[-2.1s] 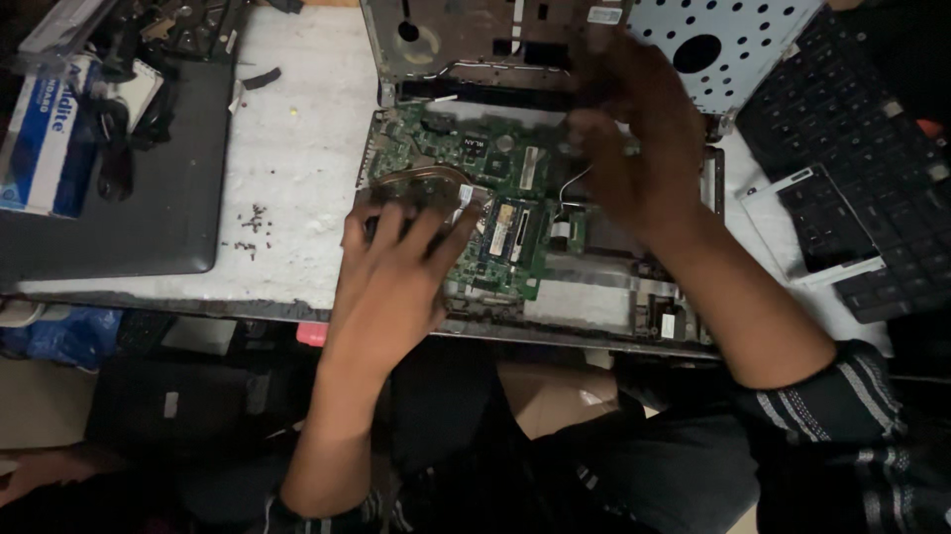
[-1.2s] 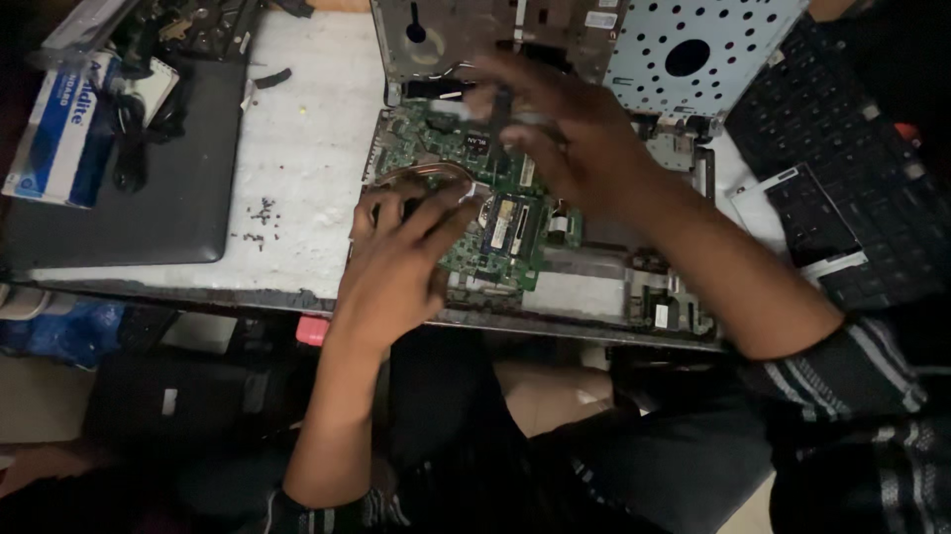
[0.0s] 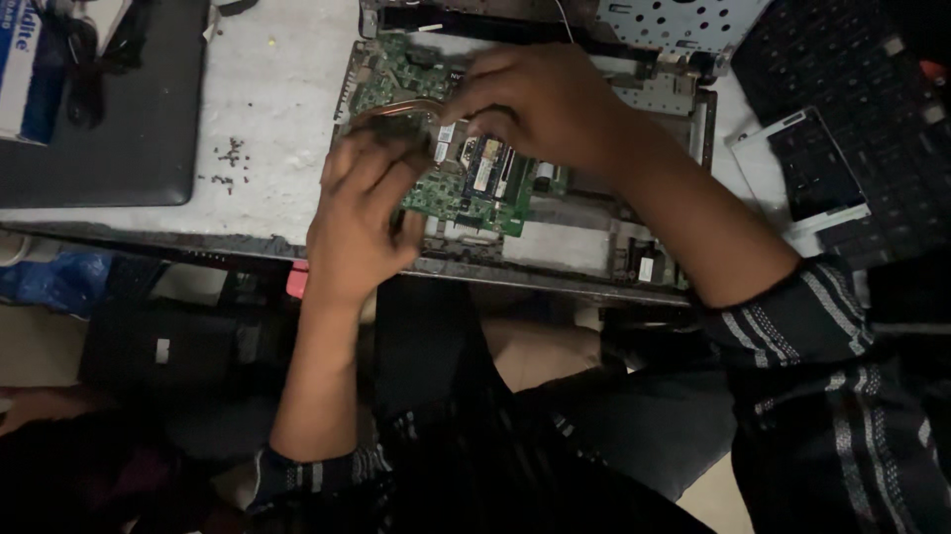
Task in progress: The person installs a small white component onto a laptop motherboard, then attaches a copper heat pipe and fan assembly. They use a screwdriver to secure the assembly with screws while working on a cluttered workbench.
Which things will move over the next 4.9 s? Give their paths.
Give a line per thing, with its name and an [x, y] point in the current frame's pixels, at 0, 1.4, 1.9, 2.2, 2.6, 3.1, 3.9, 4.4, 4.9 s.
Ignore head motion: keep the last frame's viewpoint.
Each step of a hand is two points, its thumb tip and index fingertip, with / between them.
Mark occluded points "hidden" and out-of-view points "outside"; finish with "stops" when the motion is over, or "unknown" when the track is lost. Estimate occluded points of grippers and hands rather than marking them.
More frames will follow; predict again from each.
copper heat pipe heatsink: [423, 104] [422, 95] [414, 97] [415, 99] [415, 101] [414, 100] [413, 100] [410, 98] [400, 95]
left hand: [413, 215]/[428, 158] [417, 204]/[406, 172] [415, 204]/[408, 166] [411, 206]/[397, 154] [412, 211]/[401, 147] [411, 210]/[406, 143] [408, 208]/[403, 148] [413, 218]/[404, 143] [420, 220]/[414, 132]
right hand: [461, 135]/[440, 114] [482, 107]/[461, 116] [445, 186]/[443, 104] [448, 180]/[444, 120] [448, 182]/[452, 124] [444, 183]/[453, 127] [445, 188]/[454, 130] [448, 171]/[451, 121] [448, 169]/[447, 125]

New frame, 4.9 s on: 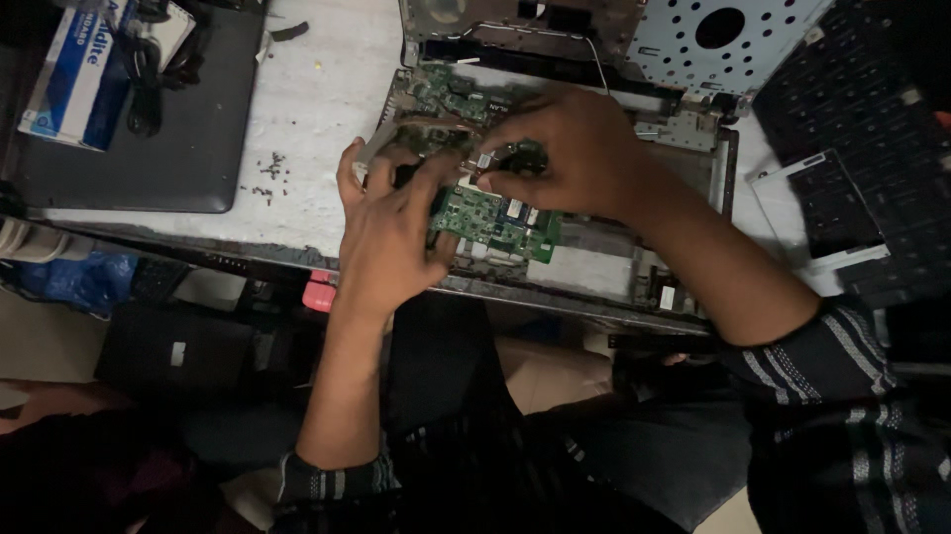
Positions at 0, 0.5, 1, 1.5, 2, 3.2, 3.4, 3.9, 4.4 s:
copper heat pipe heatsink: [443, 122] [466, 48] [481, 31] [473, 32] [469, 35] [456, 33] [457, 36] [456, 39] [464, 30]
dark-handled screwdriver: [526, 157] [572, 85] [579, 74] [572, 74] [568, 75] [558, 81] [560, 83] [561, 85] [562, 70]
green laptop motherboard: [474, 168] [490, 165] [491, 166] [490, 164] [488, 165] [488, 165] [489, 164] [488, 166] [487, 149]
left hand: [452, 239]/[454, 156] [460, 218]/[460, 155] [479, 199]/[514, 155] [472, 189]/[514, 140] [475, 193]/[514, 143] [451, 184]/[489, 162] [457, 192]/[490, 161] [461, 192]/[498, 157] [469, 176]/[491, 119]
right hand: [483, 192]/[484, 151] [523, 87]/[519, 69] [534, 69]/[530, 52] [533, 77]/[527, 53] [528, 84]/[524, 58] [512, 99]/[519, 65] [510, 106]/[514, 66] [507, 104]/[511, 71] [544, 81]/[529, 64]

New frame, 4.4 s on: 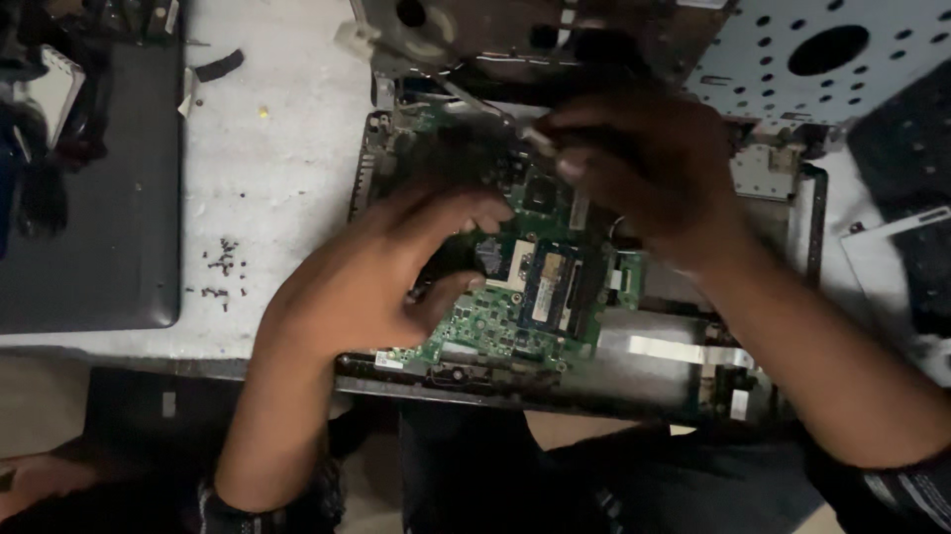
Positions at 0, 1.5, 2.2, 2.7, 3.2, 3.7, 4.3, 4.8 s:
copper heat pipe heatsink: [458, 92] [459, 91] [462, 98] [456, 108] [444, 116] stops
dark-handled screwdriver: [606, 144] [608, 142] [616, 142] [610, 142] [620, 160] stops
green laptop motherboard: [502, 252] [510, 251] [515, 269] [516, 269] [509, 278] [511, 269] stops
left hand: [479, 283]/[505, 216] [476, 293]/[512, 248] [484, 298]/[507, 278] [495, 297]/[502, 284] [476, 280]/[503, 253] [480, 302]/[506, 281] [491, 302]/[508, 278] [479, 297]/[514, 275]
right hand: [580, 163]/[555, 132] [554, 165]/[548, 135] [562, 161]/[549, 120] [561, 168]/[546, 133] [561, 179]/[550, 152] stops

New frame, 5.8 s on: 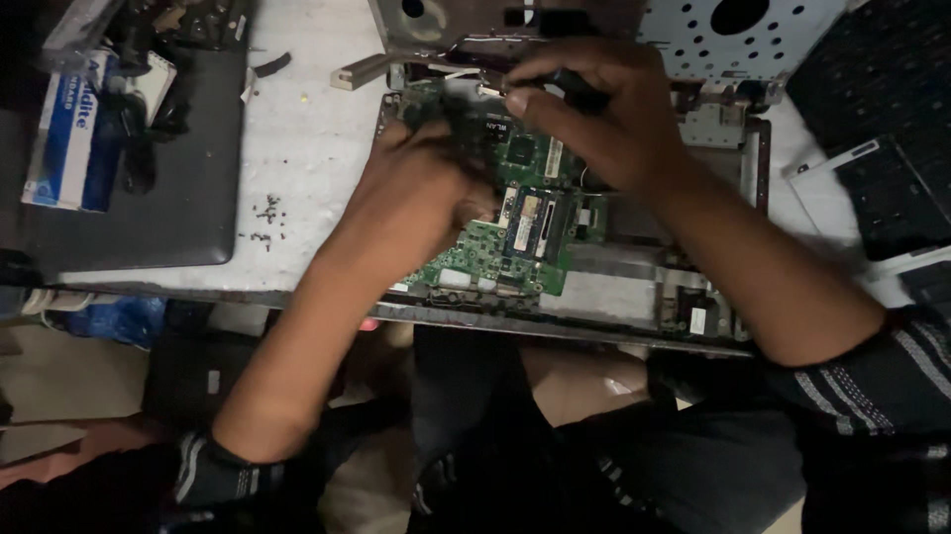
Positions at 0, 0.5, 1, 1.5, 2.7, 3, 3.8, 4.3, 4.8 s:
copper heat pipe heatsink: [431, 65] [436, 63] [435, 65] [442, 62] [431, 90] [409, 127] [440, 161] stops
dark-handled screwdriver: [569, 88] [567, 84] [568, 84] [572, 82] [562, 104] [536, 152] [516, 202] stops
green laptop motherboard: [498, 197] [501, 192] [495, 189] [497, 190] [475, 198] stops
left hand: [459, 217]/[487, 216] [462, 210]/[494, 208] [458, 221]/[490, 210] [469, 212]/[485, 180] [419, 211]/[440, 178] [380, 213]/[339, 195] [360, 232]/[336, 221] [353, 234]/[338, 214] [361, 234]/[347, 211]
right hand: [520, 105]/[512, 85] [520, 102]/[517, 90] [520, 100]/[518, 81] [524, 96]/[519, 77] [501, 124]/[508, 110] [476, 187]/[485, 151] [485, 250]/[483, 196] stops

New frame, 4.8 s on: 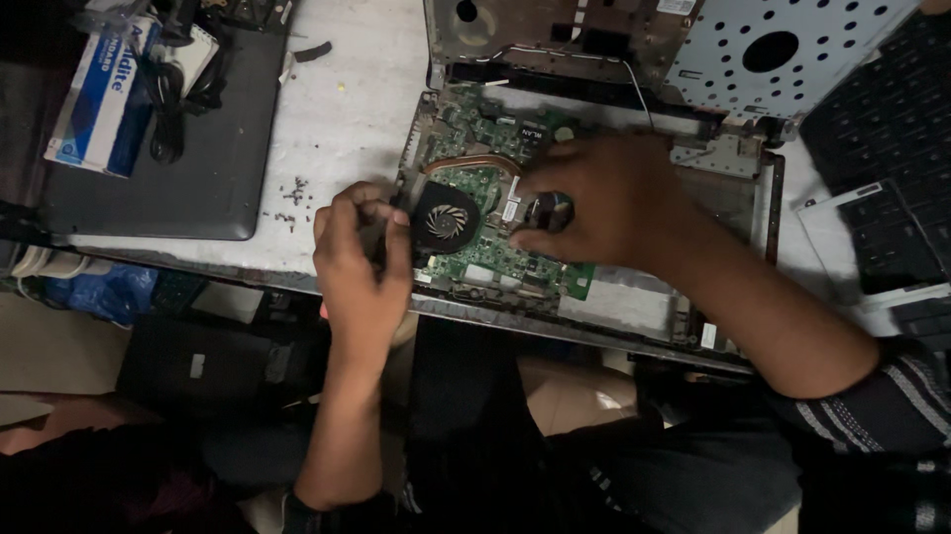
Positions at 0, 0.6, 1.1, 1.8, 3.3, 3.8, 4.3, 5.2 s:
copper heat pipe heatsink: [483, 159] [487, 162] [492, 163] [492, 163] [492, 164] [499, 166] [503, 162] [502, 156]
dark-handled screwdriver: [550, 211] [553, 204] [556, 203] [556, 203] [559, 200] [564, 194] [572, 183] [581, 176]
green laptop motherboard: [501, 200] [501, 200] [501, 200] [501, 200] [505, 200] [507, 201] [513, 194] [512, 183]
left hand: [396, 222]/[386, 198] [482, 277]/[471, 204] [490, 284]/[487, 202] [413, 227]/[389, 171] [454, 219]/[400, 159] [495, 292]/[503, 201] [493, 283]/[501, 215] [500, 259]/[494, 193]
right hand: [520, 250]/[524, 194] [523, 249]/[525, 193] [525, 246]/[528, 190] [527, 250]/[530, 189] [533, 250]/[536, 199] [535, 216]/[526, 196] [553, 198]/[533, 184] [535, 225]/[540, 186]

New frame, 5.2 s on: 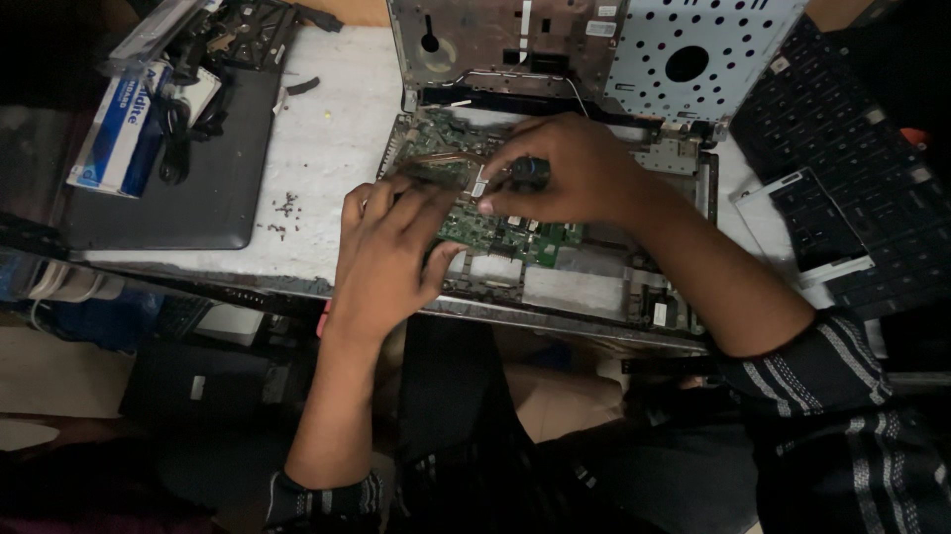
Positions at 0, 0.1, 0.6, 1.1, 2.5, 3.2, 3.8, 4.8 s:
dark-handled screwdriver: [528, 172] [528, 172] [525, 173] [525, 172] [530, 155] [526, 162] [521, 176] [509, 188]
left hand: [461, 247]/[451, 188] [460, 248]/[455, 189] [457, 248]/[454, 191] [438, 236]/[451, 190] [444, 236]/[470, 174] [444, 240]/[468, 186] [443, 246]/[460, 185] [443, 252]/[444, 168]
right hand: [490, 216]/[494, 184] [489, 217]/[493, 181] [486, 219]/[492, 181] [485, 216]/[491, 179] [503, 171]/[491, 164] [499, 178]/[487, 170] [486, 213]/[494, 175] [483, 224]/[491, 170]

